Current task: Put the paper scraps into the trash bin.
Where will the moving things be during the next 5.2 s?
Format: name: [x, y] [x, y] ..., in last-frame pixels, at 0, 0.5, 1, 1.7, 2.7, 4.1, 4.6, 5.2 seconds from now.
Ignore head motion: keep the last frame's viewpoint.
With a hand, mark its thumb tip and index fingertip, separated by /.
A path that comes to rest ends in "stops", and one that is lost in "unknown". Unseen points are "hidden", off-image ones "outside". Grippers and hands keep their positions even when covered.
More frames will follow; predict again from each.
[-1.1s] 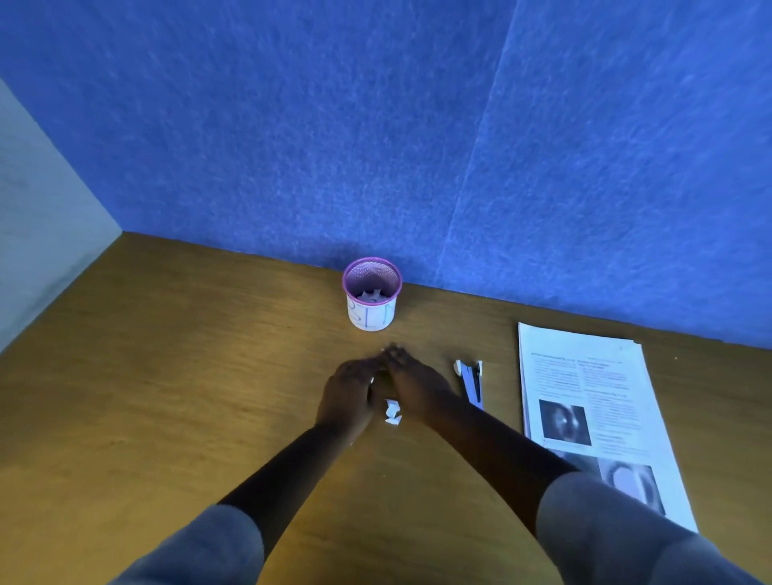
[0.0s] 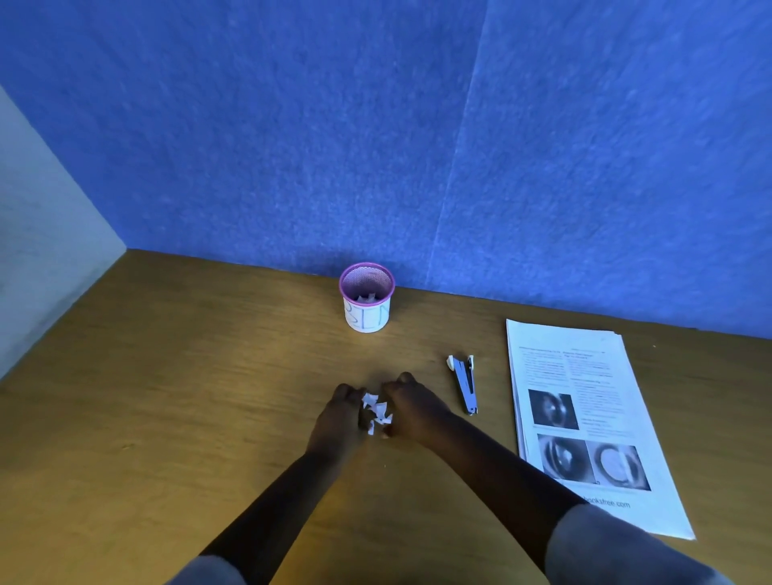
bunch of white paper scraps: [376, 411] [387, 422] [377, 356] [367, 296] hidden hidden hidden hidden
small bunch of white paper scraps: hidden hidden [390, 384] [390, 384] [392, 416] [389, 327] [362, 277] hidden
right hand: [384, 423]/[379, 387] [387, 403]/[382, 400] [385, 351]/[382, 357] [416, 293]/[407, 291] [402, 419]/[382, 393] [387, 337]/[391, 342] [389, 286]/[381, 282] [387, 421]/[395, 411]

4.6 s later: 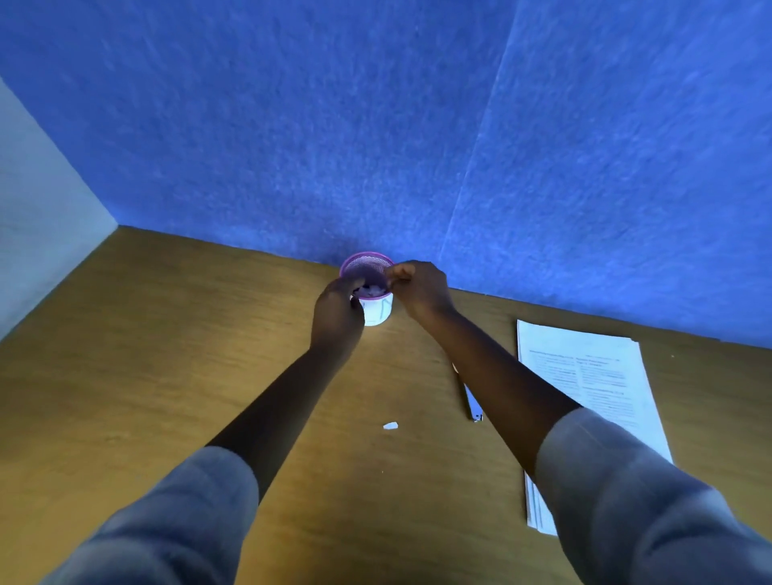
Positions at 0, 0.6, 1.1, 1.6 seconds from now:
left hand: [351, 295]/[364, 274] [363, 325]/[357, 289] [357, 405]/[352, 382] [355, 412]/[349, 386]
right hand: [396, 281]/[387, 275] [387, 424]/[395, 413] [391, 418]/[399, 411] [376, 313]/[380, 334]

